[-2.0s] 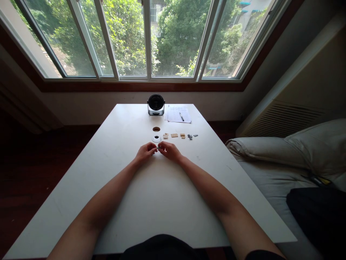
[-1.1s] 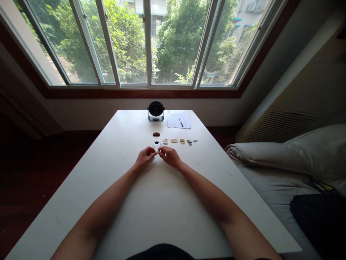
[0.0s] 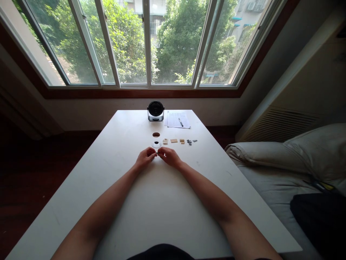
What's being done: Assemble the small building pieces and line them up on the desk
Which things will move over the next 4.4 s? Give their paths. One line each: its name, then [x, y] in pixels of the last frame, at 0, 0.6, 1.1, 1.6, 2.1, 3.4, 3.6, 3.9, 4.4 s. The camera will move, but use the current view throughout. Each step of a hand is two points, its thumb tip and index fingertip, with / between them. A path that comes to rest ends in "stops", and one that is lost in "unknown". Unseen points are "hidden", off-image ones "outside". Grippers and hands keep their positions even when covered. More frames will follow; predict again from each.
small gray building piece: [157, 152] [157, 153] [184, 138] [198, 142] [196, 142] stops
right hand: [159, 155]/[159, 154] [159, 154]/[157, 153] [186, 140]/[184, 138] [199, 143]/[200, 142] [199, 144]/[198, 143] [200, 143]/[197, 141] [199, 142]/[197, 140] [185, 141]/[182, 140] [159, 153]/[159, 153]

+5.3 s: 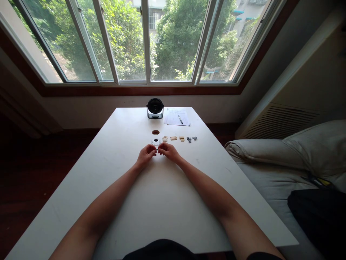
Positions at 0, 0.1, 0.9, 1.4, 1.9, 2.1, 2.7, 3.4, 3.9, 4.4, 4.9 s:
small gray building piece: [157, 149] [157, 150] [157, 149] [157, 149] [157, 149] [157, 149] [157, 150] [157, 149] [188, 134] [197, 139] [195, 139]
right hand: [159, 150]/[159, 150] [159, 150]/[159, 150] [159, 151]/[159, 150] [159, 151]/[159, 151] [159, 150]/[160, 150] [159, 150]/[160, 150] [159, 151]/[160, 151] [160, 151]/[158, 152] [188, 136]/[186, 136] [200, 141]/[199, 141] [198, 140]/[197, 140]

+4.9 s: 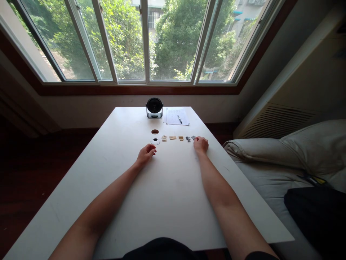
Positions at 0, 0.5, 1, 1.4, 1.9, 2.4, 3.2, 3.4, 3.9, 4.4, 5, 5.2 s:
left hand: [155, 150]/[156, 149] [151, 149]/[152, 149] [152, 152]/[151, 146] [154, 157]/[151, 146] [154, 159]/[151, 147] [153, 158]/[151, 147] stops
right hand: [198, 139]/[196, 139] [181, 140]/[179, 140] [161, 153]/[160, 150] [160, 159]/[158, 149] [159, 162]/[159, 148] [161, 160]/[161, 147] [162, 158]/[161, 148] [162, 158]/[161, 148] [163, 157]/[161, 148] [162, 158]/[161, 148] [160, 160]/[160, 148] unknown

